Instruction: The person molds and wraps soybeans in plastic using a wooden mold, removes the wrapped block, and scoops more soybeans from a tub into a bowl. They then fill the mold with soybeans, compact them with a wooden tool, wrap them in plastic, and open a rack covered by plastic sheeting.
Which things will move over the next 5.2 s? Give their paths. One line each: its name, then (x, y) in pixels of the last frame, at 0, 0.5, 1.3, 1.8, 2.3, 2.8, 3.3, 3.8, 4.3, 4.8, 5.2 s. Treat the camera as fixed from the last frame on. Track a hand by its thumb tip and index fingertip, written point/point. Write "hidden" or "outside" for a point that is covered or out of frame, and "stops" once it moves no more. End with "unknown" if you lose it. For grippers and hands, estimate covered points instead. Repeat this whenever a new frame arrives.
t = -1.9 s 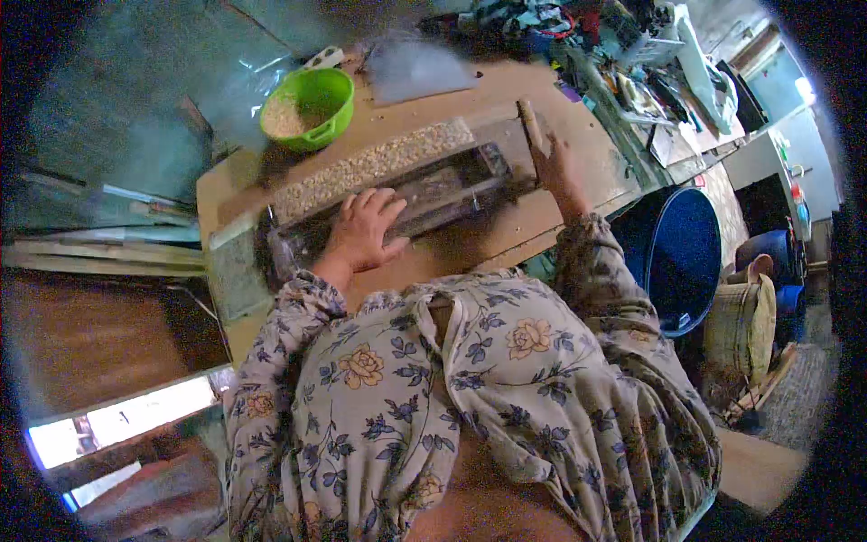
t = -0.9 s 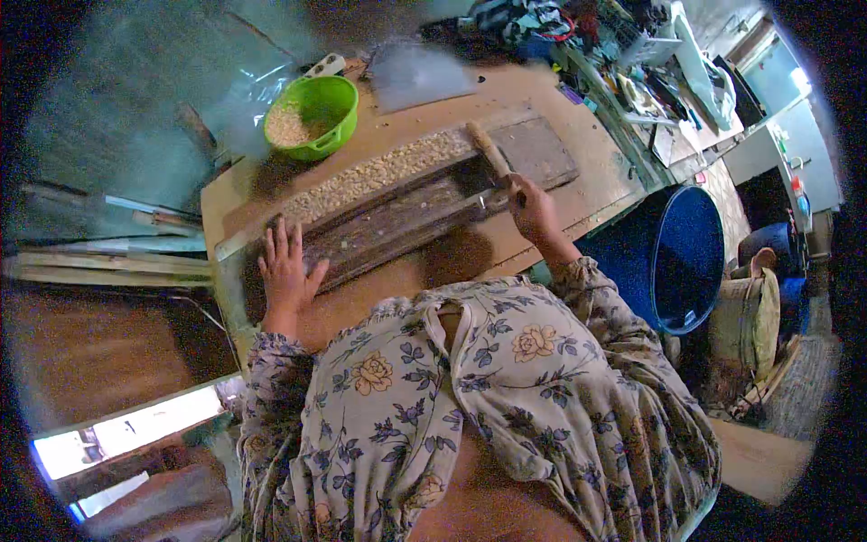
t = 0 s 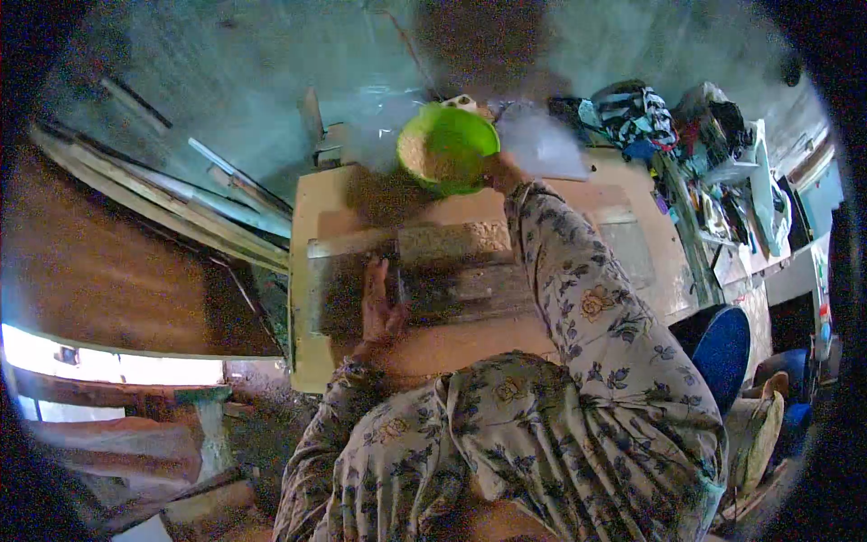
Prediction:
green plastic bowl: (448, 149) (765, 318) (703, 503) (721, 404) (651, 320) (598, 307) (644, 309) (714, 336) (755, 348) (743, 358) (764, 355)
long wooden mold: (490, 290) (608, 241) stops
wooden stick tool: (642, 226) (676, 213) stops
left hand: (409, 300)/(384, 261) (368, 312)/(360, 287) (670, 404)/(682, 380) (680, 318)/(682, 290) (670, 278)/(667, 266) (671, 286)/(668, 274) (673, 283)/(670, 273) (699, 307)/(703, 288) (721, 354)/(718, 353) (715, 353)/(714, 351) (724, 360)/(719, 365)
right hand: (475, 156)/(477, 154) (759, 336)/(755, 317) (692, 520)/(692, 513) (703, 416)/(726, 413) (636, 338)/(642, 334) (582, 315)/(583, 314) (645, 325)/(653, 310) (711, 363)/(711, 354) (764, 365)/(754, 353) (749, 370)/(740, 357) (768, 378)/(768, 343)

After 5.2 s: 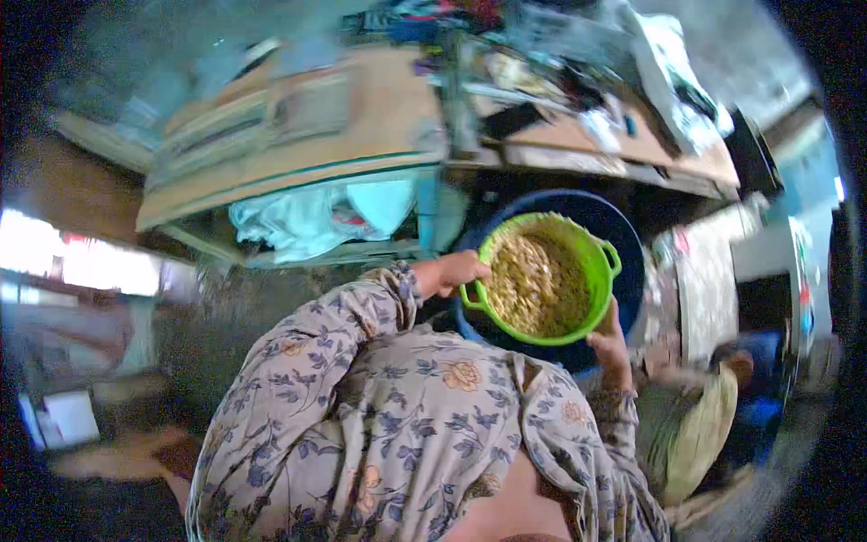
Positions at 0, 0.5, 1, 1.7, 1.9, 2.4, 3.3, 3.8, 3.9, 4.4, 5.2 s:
green plastic bowl: (545, 279) (580, 278) (500, 208) (443, 148) (436, 135) (416, 136) (346, 143) (323, 144) (328, 152) (336, 146) (407, 130)
left hand: (485, 281)/(480, 287) (502, 320)/(507, 279) (472, 243)/(462, 211) (415, 155)/(417, 151) (399, 134)/(410, 137) (383, 136)/(388, 140) (311, 150)/(321, 155) (290, 155)/(301, 158) (296, 173)/(303, 179) (302, 154)/(318, 165) (380, 129)/(386, 137)
right hand: (585, 337)/(599, 285) (628, 295)/(629, 225) (550, 215)/(549, 166) (487, 144)/(504, 126) (478, 130)/(500, 115) (458, 125)/(478, 113) (377, 120)/(404, 105) (347, 118)/(373, 106) (347, 119)/(373, 105) (370, 124)/(398, 113) (448, 118)/(473, 109)

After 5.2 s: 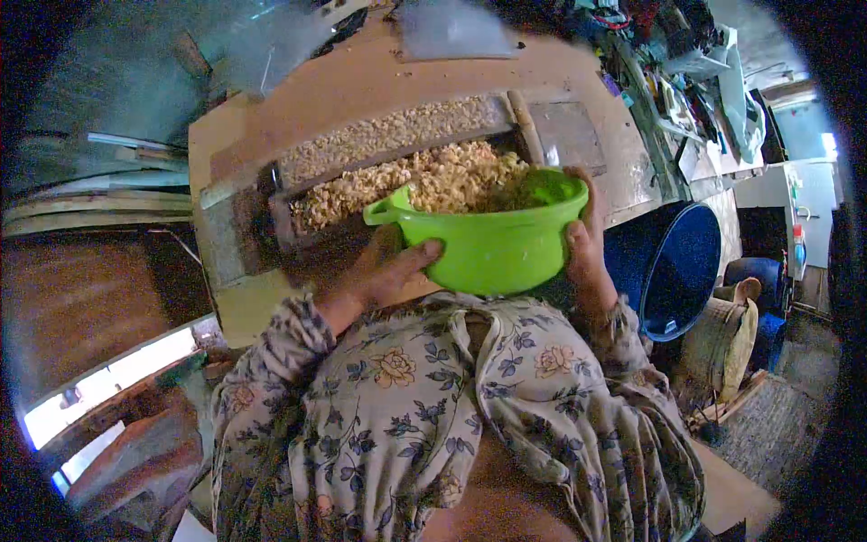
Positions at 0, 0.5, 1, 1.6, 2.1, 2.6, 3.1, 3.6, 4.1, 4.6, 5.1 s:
green plastic bowl: (488, 228) (509, 221) (397, 143) (326, 176) (276, 185) (199, 229) (224, 239) (217, 193) (222, 177) stops
left hand: (448, 246)/(448, 235) (395, 213)/(425, 201) (334, 182)/(342, 176) (298, 240)/(271, 212) (237, 249)/(240, 234) (183, 291)/(167, 269) (211, 298)/(210, 270) (204, 239)/(210, 219) (224, 252)/(195, 259) (324, 233)/(320, 229) (312, 235)/(307, 229)
right hand: (567, 224)/(576, 164) (601, 257)/(601, 167) (527, 141)/(527, 89) (327, 240)/(326, 233) (272, 135)/(257, 155) (285, 75)/(270, 96) (321, 177)/(314, 171) (324, 189)/(312, 180) (330, 191)/(320, 183) (313, 182)/(305, 175) (326, 203)/(316, 195)

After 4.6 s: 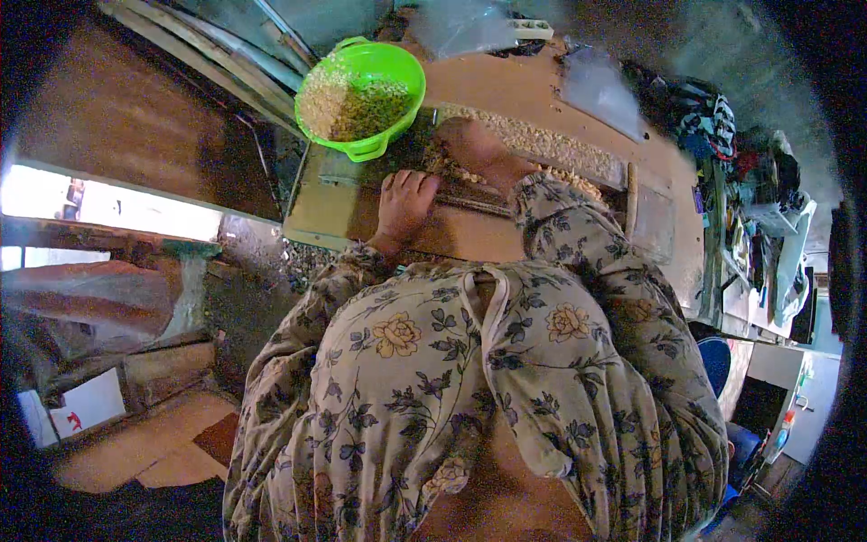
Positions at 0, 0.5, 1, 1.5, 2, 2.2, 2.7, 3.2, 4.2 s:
left hand: (430, 191)/(429, 186) (421, 187)/(420, 179) (423, 195)/(422, 190) (423, 193)/(421, 191) (416, 195)/(418, 188) (417, 192)/(416, 188) (410, 207)/(402, 194) (436, 210)/(429, 190) (464, 200)/(466, 194)
right hand: (443, 146)/(437, 138) (444, 169)/(438, 159) (452, 183)/(442, 166) (516, 175)/(512, 161) (444, 175)/(441, 169) (438, 179)/(435, 167) (537, 184)/(536, 172) (522, 170)/(525, 159) (564, 195)/(560, 179)

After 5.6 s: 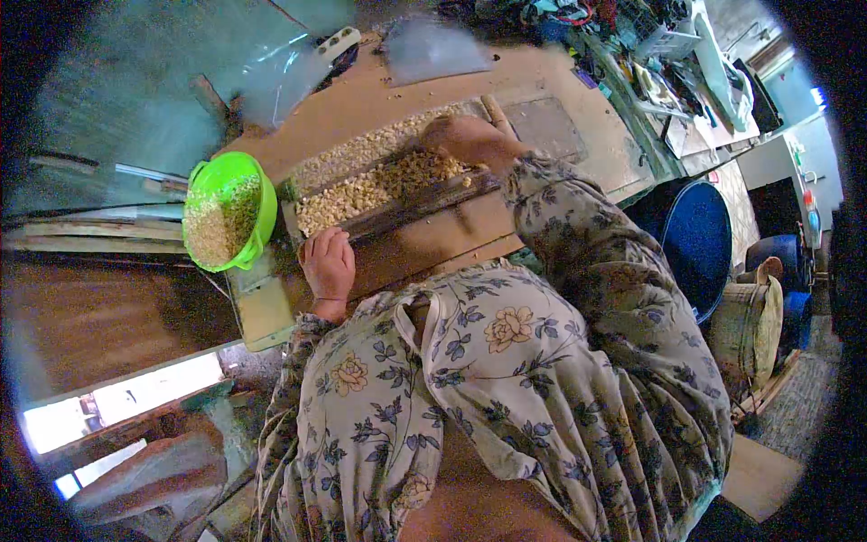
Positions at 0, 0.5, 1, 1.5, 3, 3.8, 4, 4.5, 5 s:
green plastic bowl: (229, 211) (229, 211) (229, 211) (229, 211) (307, 155) (391, 149) (392, 158) (372, 186) (368, 188)
left hand: (345, 240)/(344, 235) (343, 239)/(342, 234) (345, 238)/(342, 234) (332, 245)/(326, 235) (267, 191)/(275, 180) (339, 154)/(354, 151) (338, 164)/(354, 155) (318, 204)/(329, 192) (311, 209)/(327, 199)
right hand: (438, 149)/(435, 146) (467, 186)/(455, 180) (470, 165)/(458, 153) (482, 127)/(483, 128) (435, 98)/(424, 84) (369, 141)/(353, 156) (410, 116)/(393, 121) (481, 105)/(476, 111) (485, 108)/(475, 101)

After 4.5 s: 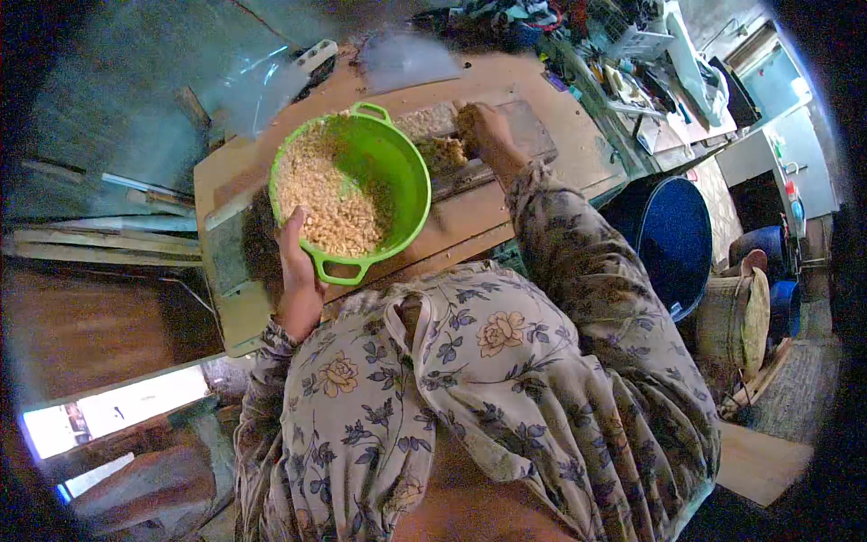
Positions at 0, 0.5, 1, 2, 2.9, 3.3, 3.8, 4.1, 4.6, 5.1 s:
green plastic bowl: (351, 191) (346, 193) (348, 191) (354, 190) (291, 87) (296, 93) (278, 107) stops
wooden stick tool: (480, 151) (480, 151) (480, 151) (480, 151) (471, 158) (473, 168) (380, 191) (331, 212) (304, 225) (327, 228)
left hand: (297, 210)/(307, 199) (290, 216)/(305, 206) (296, 214)/(310, 206) (292, 213)/(310, 204) (266, 93)/(275, 100) (285, 128)/(271, 111) (274, 197)/(246, 186) (272, 213)/(267, 217) (281, 203)/(286, 212) (294, 200)/(296, 203)
right hand: (456, 110)/(451, 116) (461, 113)/(451, 107) (441, 132)/(451, 140) (370, 183)/(363, 173) (487, 204)/(486, 196) (491, 213)/(489, 200) (410, 231)/(410, 222) (368, 241)/(369, 232) (352, 265)/(348, 258) (375, 261)/(371, 254)

